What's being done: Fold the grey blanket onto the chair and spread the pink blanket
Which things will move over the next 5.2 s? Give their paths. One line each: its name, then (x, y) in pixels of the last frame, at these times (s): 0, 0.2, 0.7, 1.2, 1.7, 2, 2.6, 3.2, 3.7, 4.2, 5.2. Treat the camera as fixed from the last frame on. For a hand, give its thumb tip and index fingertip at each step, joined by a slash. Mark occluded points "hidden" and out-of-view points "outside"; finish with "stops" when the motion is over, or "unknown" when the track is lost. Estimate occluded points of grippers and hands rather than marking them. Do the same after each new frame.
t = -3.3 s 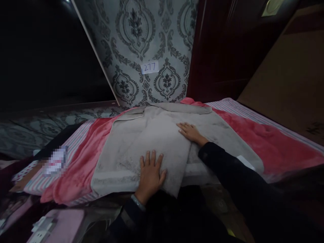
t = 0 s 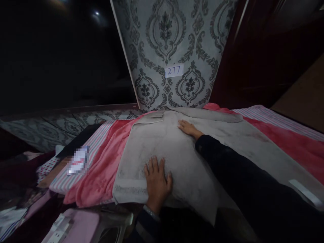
small grey plush cloth: (181, 165) (181, 165) (187, 162) (192, 167) (188, 160) (188, 156) (170, 174) (163, 177) (186, 162) (190, 169) (188, 168)
right hand: (177, 124)/(177, 121) (194, 132)/(196, 123) (229, 178)/(232, 171) (217, 187)/(218, 182) (215, 189)/(212, 175) (220, 172)/(211, 170) (224, 155)/(225, 155) (184, 142)/(186, 137) (221, 148)/(221, 140) (217, 165)/(215, 160) (222, 174)/(215, 166)

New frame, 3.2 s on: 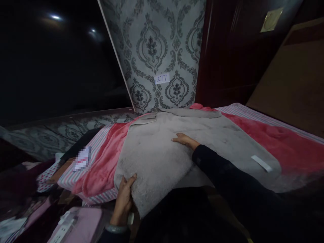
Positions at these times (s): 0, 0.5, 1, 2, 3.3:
small grey plush cloth: (156, 164) (171, 148) (177, 157) (176, 156) (178, 165)
left hand: (137, 175)/(131, 169) (139, 143)/(138, 134) (163, 146)/(161, 138) (151, 158)/(147, 150) (159, 170)/(157, 164)
right hand: (172, 136)/(174, 132) (198, 136)/(199, 131) (198, 151)/(198, 149) (200, 156)/(197, 153) (210, 160)/(211, 163)

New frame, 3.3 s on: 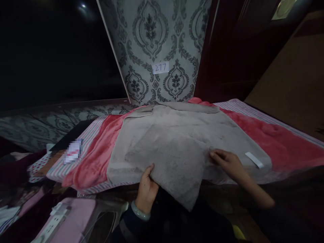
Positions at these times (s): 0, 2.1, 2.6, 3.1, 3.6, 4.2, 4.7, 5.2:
small grey plush cloth: (172, 161) (165, 150) (164, 148) (169, 150) stops
left hand: (153, 164)/(151, 158) (146, 145)/(146, 137) (149, 144)/(148, 137) (172, 140)/(173, 131) (180, 134)/(183, 126) (174, 117)/(179, 119) (176, 125)/(180, 125) (175, 130)/(179, 126)
right hand: (205, 156)/(206, 159) (190, 147)/(191, 146) (189, 146)/(187, 142) (172, 157)/(171, 145) (171, 158)/(170, 147) (177, 132)/(172, 129) (180, 156)/(172, 146) (180, 170)/(172, 155)

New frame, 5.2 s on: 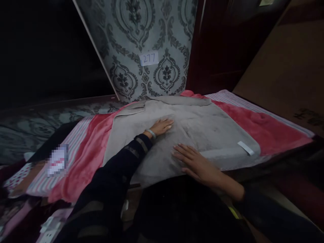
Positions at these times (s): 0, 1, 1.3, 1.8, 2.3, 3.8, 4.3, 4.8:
small grey plush cloth: (165, 151) (165, 151) (165, 151) (165, 151) (167, 148) hidden (259, 156) hidden
left hand: (170, 126)/(173, 121) (152, 132)/(155, 125) (147, 136)/(149, 128) (146, 135)/(148, 128) (139, 139)/(137, 133) unknown
right hand: (179, 168)/(170, 154) (156, 179)/(146, 166) (141, 177)/(133, 165) (175, 167)/(167, 159) (193, 136)/(191, 131) unknown

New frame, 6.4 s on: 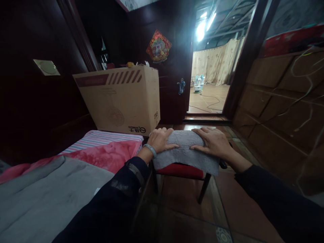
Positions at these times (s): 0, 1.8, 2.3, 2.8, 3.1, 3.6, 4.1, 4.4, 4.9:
large grey blanket with white tag: (46, 199) outside outside outside outside outside outside outside outside
right hand: (190, 146)/(191, 132) (111, 194)/(114, 186) unknown

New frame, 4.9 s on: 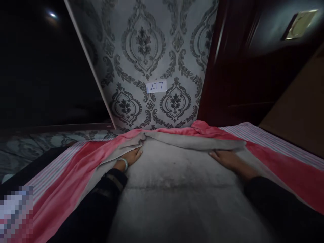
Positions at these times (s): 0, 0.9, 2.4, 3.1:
large grey blanket with white tag: (180, 186) (174, 173) (176, 182) (176, 182)
left hand: (142, 151)/(143, 144) (128, 134)/(124, 136) (150, 139)/(148, 131) (125, 148)/(124, 142)
right hand: (209, 153)/(208, 149) (214, 133)/(216, 129) (202, 131)/(203, 124) (214, 143)/(211, 138)

